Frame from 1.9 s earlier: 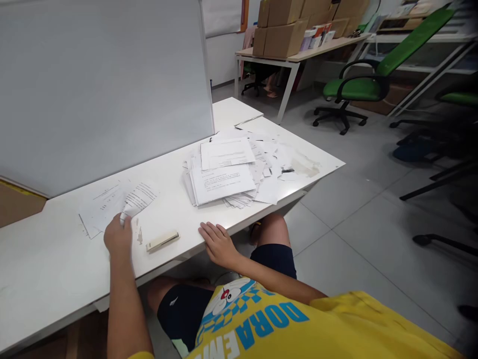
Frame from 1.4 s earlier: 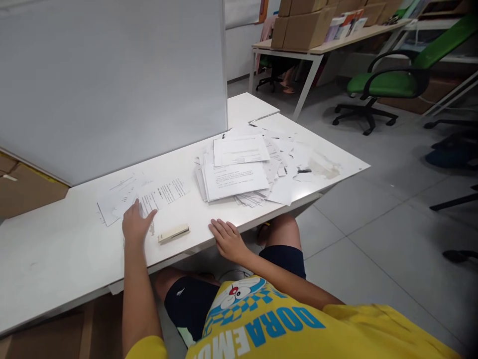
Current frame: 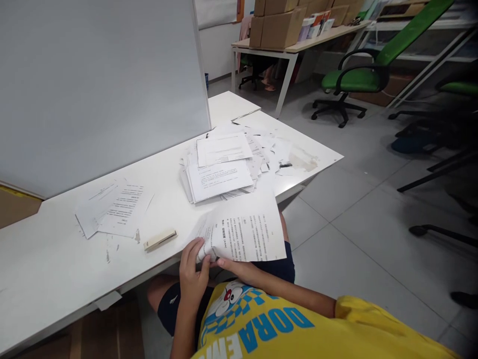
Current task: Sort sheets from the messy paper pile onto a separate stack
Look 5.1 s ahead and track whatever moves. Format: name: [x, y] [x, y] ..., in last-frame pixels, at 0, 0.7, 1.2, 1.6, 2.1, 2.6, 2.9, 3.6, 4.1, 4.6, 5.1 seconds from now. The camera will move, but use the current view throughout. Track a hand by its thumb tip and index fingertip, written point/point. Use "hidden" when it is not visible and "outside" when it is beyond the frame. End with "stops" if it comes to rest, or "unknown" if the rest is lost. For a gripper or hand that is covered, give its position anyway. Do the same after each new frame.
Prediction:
sheets with text and bold heading: [240, 231] [217, 233] [207, 245] [197, 219] [210, 237] [204, 238] [206, 235] [205, 239] [202, 235] [200, 233] [202, 231]
left hand: [205, 254]/[204, 241] [193, 272]/[180, 262] [193, 265]/[190, 257] [175, 242]/[168, 234] [188, 240]/[174, 229] [170, 244]/[162, 231] [175, 241]/[165, 227] [174, 237]/[167, 226] [166, 237]/[167, 226] [166, 237]/[167, 226] [168, 238]/[171, 228]
right hand: [219, 262]/[207, 257] [223, 251]/[215, 242] [236, 248]/[228, 235] [232, 211]/[229, 201] [227, 214]/[223, 211] [228, 224]/[222, 218] [232, 225]/[225, 217] [226, 226]/[221, 221] [226, 224]/[222, 219] stops

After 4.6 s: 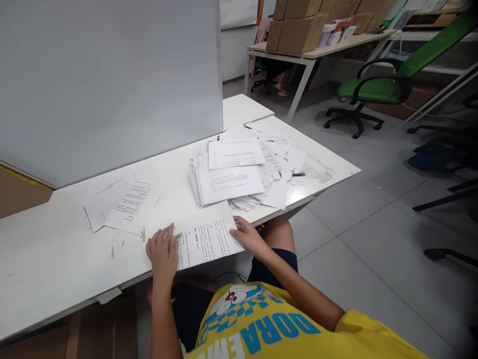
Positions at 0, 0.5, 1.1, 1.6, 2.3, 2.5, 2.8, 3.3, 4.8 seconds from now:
sheets with text and bold heading: [207, 236] [209, 235] [257, 179] [235, 154] stops
sheets with printed paragraphs: [131, 204] [131, 204] [131, 204] [131, 204] [131, 204] [132, 203] [154, 202] [157, 205] [145, 203]
left hand: [171, 237]/[173, 226] [174, 238]/[177, 228] [176, 237]/[175, 226] [177, 237]/[175, 226] [142, 223]/[123, 218] [142, 225]/[130, 221] [145, 227]/[138, 217] [130, 220]/[118, 213] [124, 215]/[115, 208]
right hand: [229, 231]/[226, 222] [230, 229]/[228, 221] [281, 184]/[284, 174] [261, 149]/[267, 134] [248, 226]/[242, 211] [247, 225]/[240, 209] [245, 226]/[237, 214] [175, 213]/[167, 208] [162, 211]/[160, 202]

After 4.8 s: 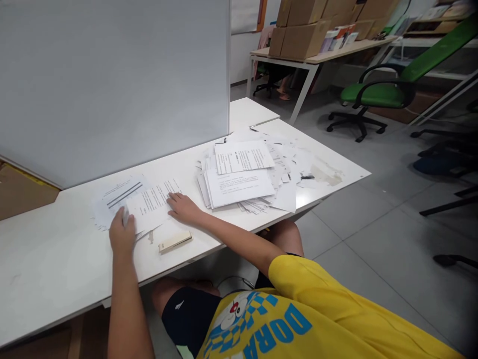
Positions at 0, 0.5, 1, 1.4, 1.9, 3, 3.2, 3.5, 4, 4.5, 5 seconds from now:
sheets with printed paragraphs: [153, 204] [155, 205] [152, 204] [137, 200] [138, 209] [234, 245] [226, 255] [223, 254] [236, 196] [245, 157] [247, 158]
right hand: [171, 213]/[168, 203] [172, 209]/[172, 200] [173, 208]/[174, 192] [171, 202]/[172, 186] [172, 200]/[167, 196] [260, 253]/[253, 254] [250, 259]/[244, 261] [246, 254]/[240, 258] unknown

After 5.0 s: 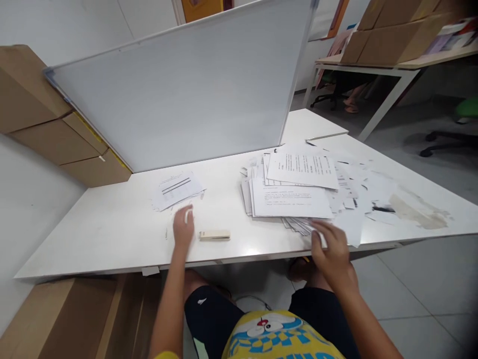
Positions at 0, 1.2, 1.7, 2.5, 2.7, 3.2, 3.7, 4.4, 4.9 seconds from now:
sheets with dark-striped table: [178, 188] [205, 199] [204, 200] [200, 202] [200, 199] [195, 202] stops
left hand: [189, 212]/[191, 206] [176, 205]/[174, 200] [176, 207]/[175, 200] [183, 191]/[178, 192] [187, 199]/[183, 196] [177, 204]/[170, 197] [174, 208]/[171, 206] [175, 208]/[169, 202] [171, 209]/[173, 205]
right hand: [315, 232]/[309, 222] [216, 212]/[219, 199] [216, 211]/[218, 200] [213, 218]/[214, 203] [214, 217]/[214, 203] [220, 199]/[219, 187] [224, 199]/[221, 193] [223, 203]/[221, 198] [224, 201]/[220, 201]

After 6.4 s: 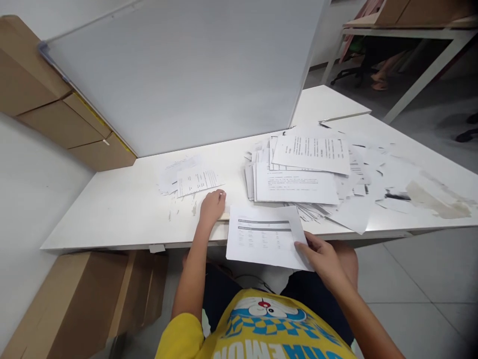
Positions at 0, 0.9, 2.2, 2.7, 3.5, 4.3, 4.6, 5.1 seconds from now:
sheets with dark-striped table: [266, 235] [253, 231] [308, 139] [303, 143] stops
sheets with sparse text columns: [198, 182] [198, 182] [203, 187] [206, 187] [207, 193] [202, 198] [204, 190] [200, 195]
left hand: [223, 194]/[225, 196] [217, 197]/[223, 196] [191, 199]/[190, 193] [187, 195]/[182, 190] [185, 195]/[181, 192] [183, 195]/[173, 190] [183, 196]/[178, 192] [178, 196]/[168, 193]
right hand: [296, 242]/[289, 233] [283, 231]/[272, 226] [328, 141]/[331, 138] [239, 179]/[238, 164] [219, 196]/[224, 183] [211, 209]/[216, 189] [217, 198]/[221, 185] [215, 203]/[219, 186]

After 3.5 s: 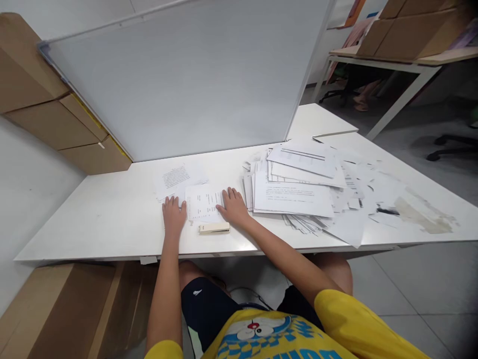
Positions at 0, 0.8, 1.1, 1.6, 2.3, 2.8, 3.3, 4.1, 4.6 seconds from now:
sheets with sparse text columns: [207, 201] [202, 206] [204, 198] [200, 204] [201, 197] [204, 200] [203, 203] [200, 198] [203, 191]
left hand: [183, 203]/[179, 198] [181, 202]/[171, 197] [181, 203]/[176, 199] [176, 203]/[165, 200] [174, 211]/[181, 201] [179, 204]/[180, 201] [175, 193]/[166, 190] [190, 187]/[187, 184] unknown
right hand: [218, 205]/[224, 191] [210, 217]/[215, 198] [216, 207]/[221, 194] [214, 212]/[218, 194] [219, 204]/[222, 194] [219, 202]/[222, 196] [225, 200]/[221, 197] [218, 198]/[216, 191] [216, 194]/[215, 181]

